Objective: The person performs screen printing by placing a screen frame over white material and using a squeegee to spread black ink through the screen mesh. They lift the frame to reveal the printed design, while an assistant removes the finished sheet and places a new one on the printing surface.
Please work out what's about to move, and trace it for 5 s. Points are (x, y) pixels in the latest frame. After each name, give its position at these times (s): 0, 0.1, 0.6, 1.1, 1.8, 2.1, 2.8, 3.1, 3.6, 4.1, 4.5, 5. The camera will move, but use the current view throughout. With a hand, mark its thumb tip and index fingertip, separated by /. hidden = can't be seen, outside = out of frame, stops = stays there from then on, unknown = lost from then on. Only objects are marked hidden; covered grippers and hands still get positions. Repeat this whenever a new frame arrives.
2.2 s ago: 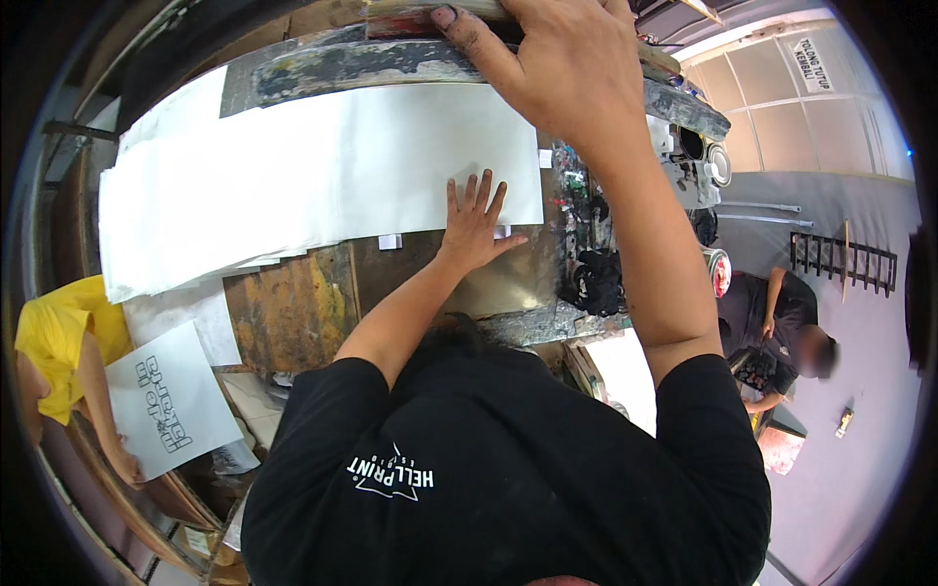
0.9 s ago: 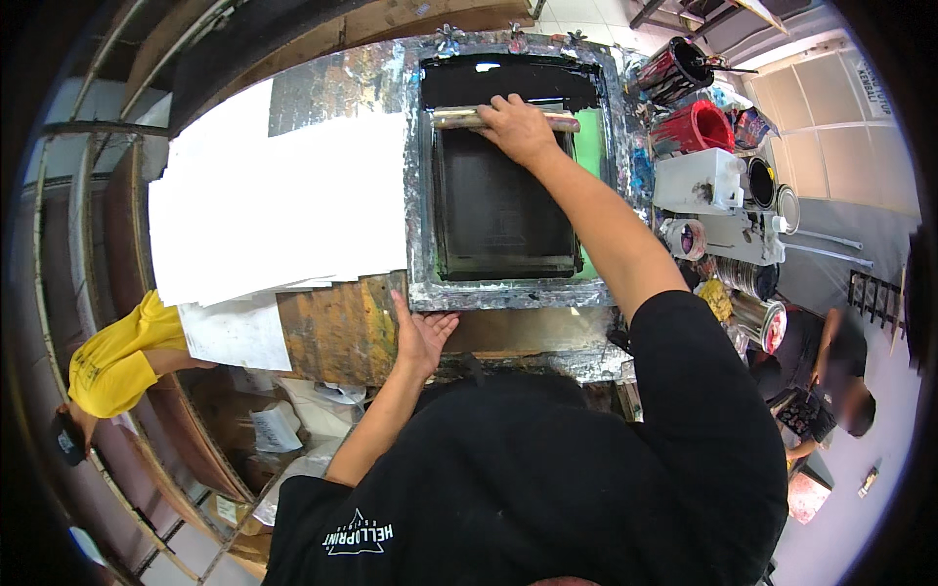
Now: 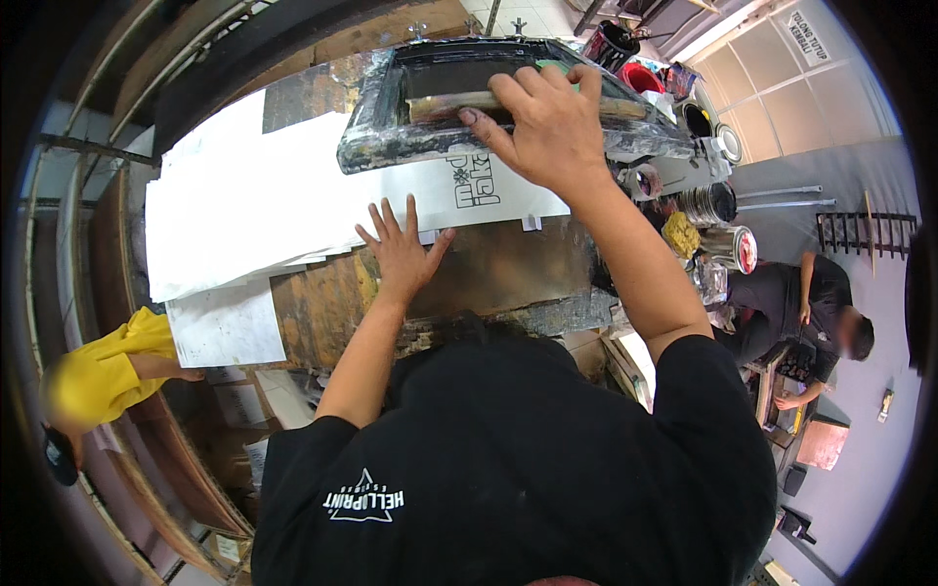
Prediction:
ink-stained screen printing frame: (498, 105) (499, 97) (487, 78) (502, 80) (496, 100) (491, 83) (513, 89) (491, 145) (486, 154) (486, 154) (491, 147) (493, 99)
wooden squeegee: (525, 107) (522, 90) (504, 33) (517, 51) (515, 52) (508, 31) (520, 57) (499, 182) (469, 104) (495, 228) (502, 223) (509, 101)
white sheet: (491, 183) (491, 183) (440, 140) (270, 209) (284, 234) (284, 234) (284, 234) (284, 234) hidden hidden hidden hidden
white sheet: hidden hidden hidden (461, 161) (464, 176) (469, 170) (482, 178) stops
left hand: (449, 232)/(401, 198) (450, 243)/(401, 209) (375, 207)/(352, 188) (395, 222)/(387, 193) (509, 198)/(502, 178) (523, 211)/(508, 184) (510, 221)/(451, 155) (374, 265)/(422, 263) (384, 262)/(422, 292) (383, 260)/(419, 287) (387, 251)/(429, 259) (456, 241)/(413, 209)
right hand: (468, 120)/(502, 100) (464, 102)/(501, 80) (456, 39)/(497, 24) (471, 65)/(514, 49) (457, 66)/(490, 30) (460, 35)/(508, 29) (479, 72)/(510, 38) (497, 196)/(475, 173) (453, 116)/(452, 98) (485, 250)/(474, 220) (486, 246)/(487, 223) (471, 110)/(500, 95)

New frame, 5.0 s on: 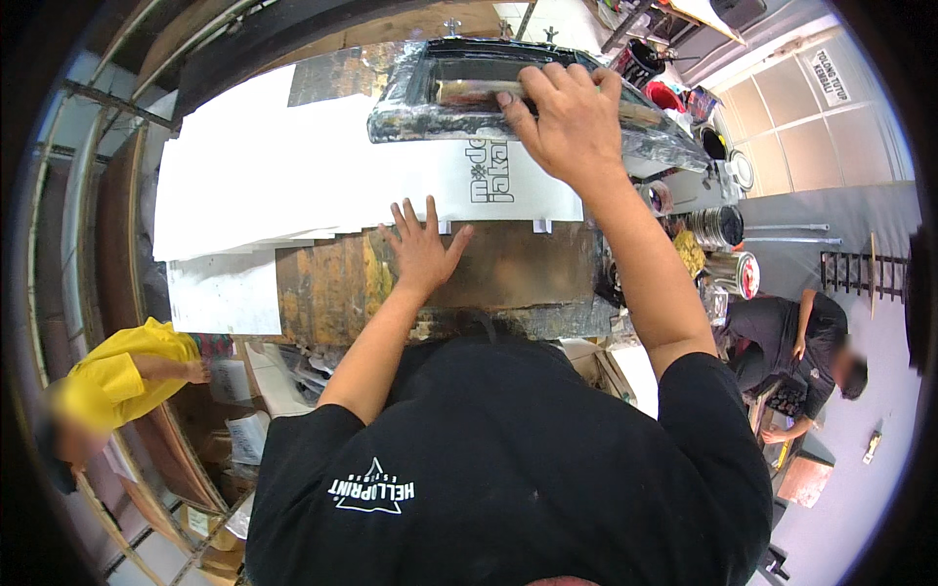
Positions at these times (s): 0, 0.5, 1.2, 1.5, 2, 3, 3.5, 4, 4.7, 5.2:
ink-stained screen printing frame: (520, 100) (517, 74) (525, 73) (533, 75) (524, 92) (532, 93) (507, 151) (507, 151) (523, 137) (527, 87)
wooden squeegee: (539, 98) (543, 36) (538, 51) (546, 53) (547, 52) (547, 66) (510, 239) (499, 113) (532, 202) (547, 71)
white sheet: (501, 179) (490, 151) (256, 228) (250, 262) (250, 262) hidden hidden hidden hidden hidden
white sheet: hidden hidden (465, 158) (479, 159) (486, 168) (493, 156) stops
left hand: (468, 234)/(428, 198) (475, 186)/(436, 161) (333, 237)/(315, 221) (519, 217)/(516, 187) (531, 209)/(527, 185) (463, 221)/(458, 152) (389, 238)/(434, 264) (392, 241)/(425, 267) (382, 232)/(426, 229) (465, 236)/(426, 199)
right hand: (502, 102)/(531, 92) (502, 34)/(530, 23) (501, 59)/(541, 49) (498, 58)/(540, 48) (496, 50)/(538, 44) (506, 80)/(536, 35) (496, 257)/(491, 229) (480, 124)/(480, 107) (506, 218)/(515, 192) (507, 73)/(542, 67)

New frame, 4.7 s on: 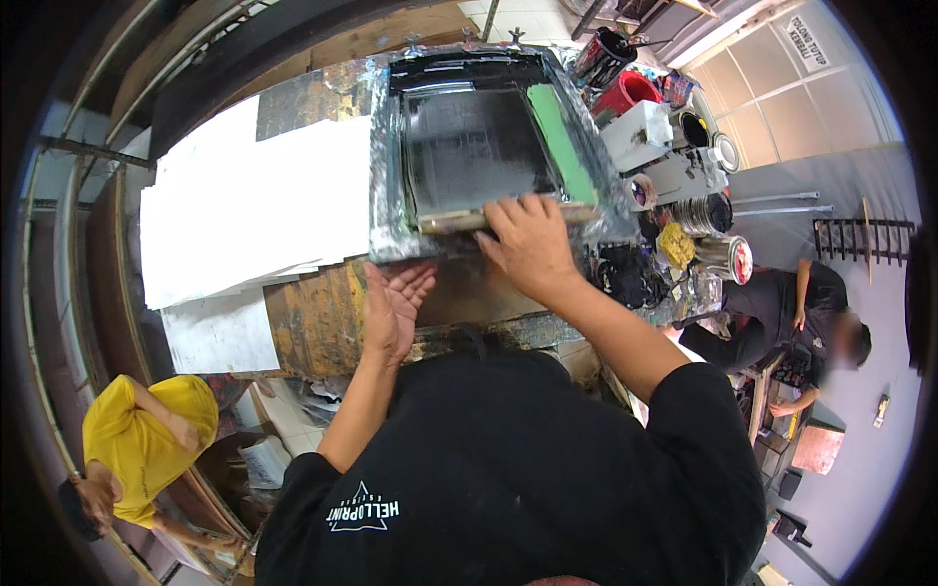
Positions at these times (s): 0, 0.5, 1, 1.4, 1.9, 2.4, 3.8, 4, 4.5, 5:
ink-stained screen printing frame: (491, 149) (487, 100) (484, 87) (484, 96) (488, 91) (494, 97) (477, 87) (478, 84) (477, 103) (463, 99)
wooden squeegee: (507, 218) (503, 85) (504, 54) (499, 72) (497, 67) (509, 64) (486, 60) (496, 63) (490, 84) (481, 92)
white sheet: (456, 185) (456, 185) (456, 161) (392, 196) (249, 261) (249, 261) hidden hidden hidden hidden
left hand: (359, 267)/(405, 256) (446, 254)/(403, 220) (464, 238)/(408, 206) (350, 253)/(312, 241) (476, 242)/(478, 235) (511, 257)/(494, 207) (519, 260)/(505, 209) (515, 263)/(497, 216) (407, 419)/(403, 417) (438, 401)/(435, 385)
right hand: (482, 238)/(488, 210) (461, 94)/(498, 80) (458, 55)/(496, 40) (462, 84)/(503, 69) (460, 82)/(502, 66) (458, 71)/(501, 54) (460, 71)/(495, 49) (461, 68)/(509, 56) (466, 87)/(504, 74) (483, 105)/(499, 79)

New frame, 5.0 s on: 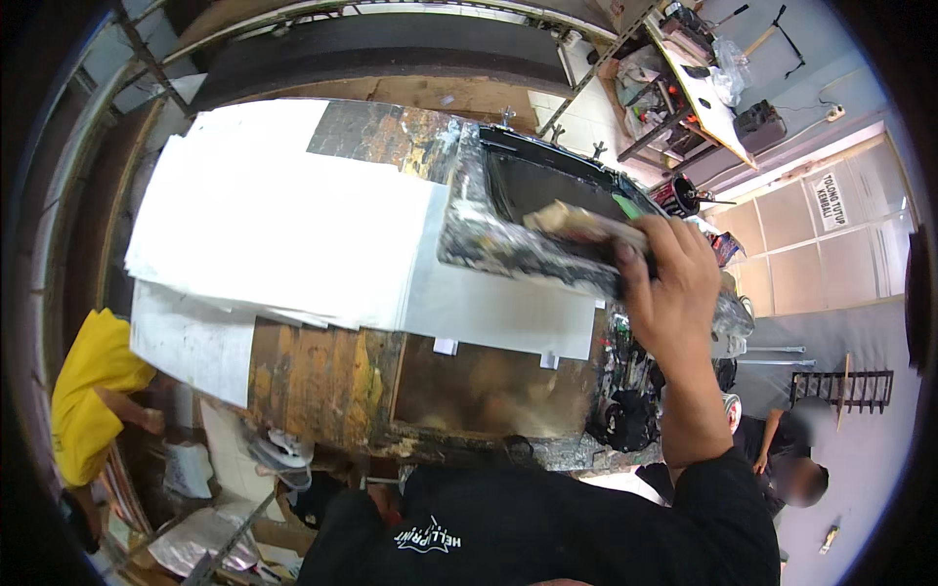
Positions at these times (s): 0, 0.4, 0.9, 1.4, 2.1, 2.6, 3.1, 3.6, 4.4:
ink-stained screen printing frame: (564, 217) (539, 210) (561, 234) (584, 297) (581, 270) (573, 299) (568, 293) (563, 279) (539, 264)
wooden squeegee: (616, 234) (610, 252) (606, 265) (622, 287) (605, 285) (606, 291) (602, 292) (603, 281) (600, 283)
bunch of white sheets: hidden hidden hidden hidden hidden hidden (292, 250) (292, 250) (311, 224)
left hand: (392, 483)/(393, 466) (380, 489)/(382, 473) (361, 481)/(362, 464) (350, 473)/(348, 455) (364, 479)/(352, 466) (353, 460)/(352, 455) (317, 409)/(322, 401) (374, 287)/(369, 255) (220, 181)/(212, 163)
right hand: (615, 251)/(636, 228) (626, 265)/(648, 242) (607, 280)/(633, 253) (588, 279)/(618, 268) (584, 292)/(622, 288) (576, 291)/(606, 277) (577, 287)/(607, 271) (591, 284)/(621, 268) (595, 292)/(621, 274)

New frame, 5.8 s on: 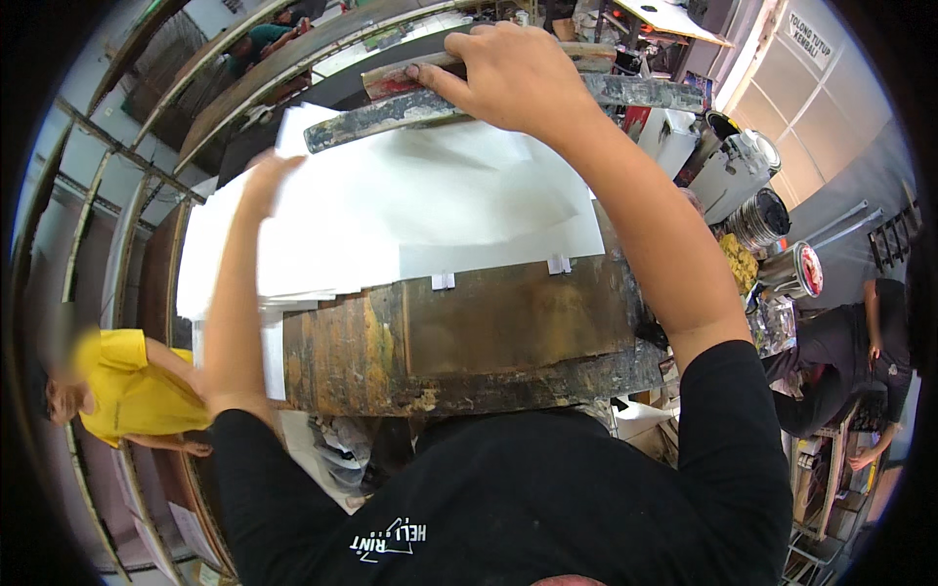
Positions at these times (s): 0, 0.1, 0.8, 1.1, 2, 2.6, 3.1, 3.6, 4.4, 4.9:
ink-stained screen printing frame: (491, 95) (501, 95) (497, 105) (500, 107) (505, 108) (518, 197) stops
wooden squeegee: (484, 64) (489, 63) (465, 73) (475, 77) (455, 93) (512, 159) (507, 148) (528, 255) (501, 124) (524, 227)
bunch of white sheets: (425, 183) (472, 198) (486, 208) stops
left hand: (317, 155)/(310, 157) (384, 176)/(370, 168) (403, 194)/(378, 177) (543, 277)/(529, 225) (472, 226)/(435, 187) (467, 321)/(411, 264) (466, 327)/(411, 269) (464, 313)/(415, 264) (462, 330)/(410, 275) (461, 313)/(410, 266)
right hand: (436, 72)/(480, 60) (445, 70)/(488, 58) (428, 67)/(490, 70) (440, 71)/(500, 74) (451, 85)/(490, 71) (509, 170)/(494, 151) (486, 160)/(495, 145) (513, 276)/(510, 250) (479, 132)/(484, 118) (501, 240)/(510, 220)

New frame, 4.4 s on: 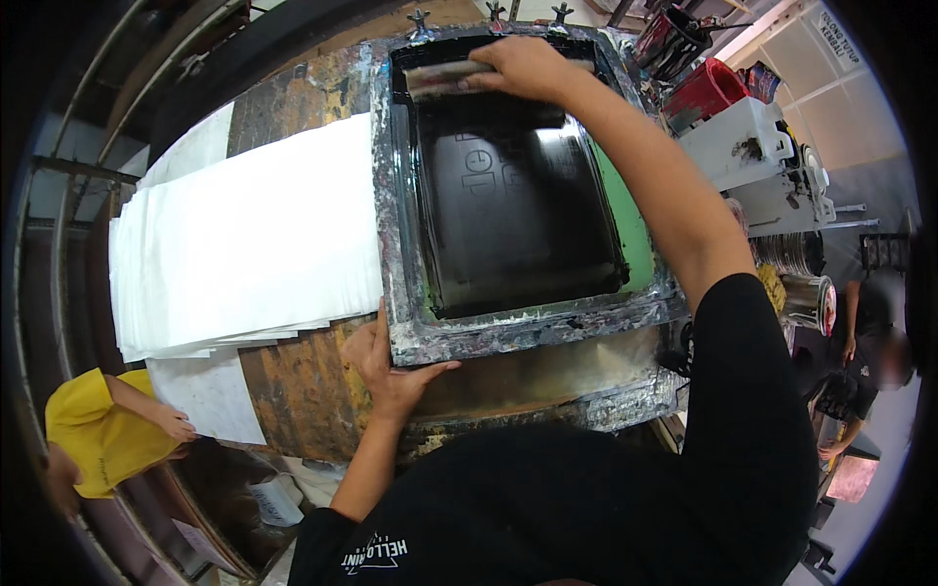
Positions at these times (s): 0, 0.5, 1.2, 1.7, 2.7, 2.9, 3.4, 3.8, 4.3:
ink-stained screen printing frame: (520, 190) (520, 190) (535, 93) (528, 75) (438, 30) (397, 40) (535, 190) (517, 190) (517, 190)
wooden squeegee: (498, 73) (539, 237) (581, 43) (533, 24) outside (509, 145) (557, 276) (520, 233) (503, 79)
bunch of white sheets: (511, 226) (511, 226) (511, 226) (511, 226) (505, 200) (504, 201) hidden hidden hidden
white sheet: hidden hidden (519, 212) (391, 225) (196, 511) (196, 511) (196, 511) (196, 511) hidden
left hand: (458, 365)/(383, 300) (455, 345)/(382, 291) (473, 314)/(398, 263) (278, 314)/(244, 296) (583, 262)/(581, 222) (584, 265)/(579, 223) (441, 342)/(377, 274) (451, 358)/(394, 299) (453, 363)/(382, 307)
right hand: (467, 83)/(472, 62) (508, 254)/(521, 227) (558, 15)/(632, 52) outside/(624, 41) outside/(688, 78) outside/(657, 44) (529, 297)/(531, 252) (502, 256)/(495, 223) (465, 95)/(475, 75)

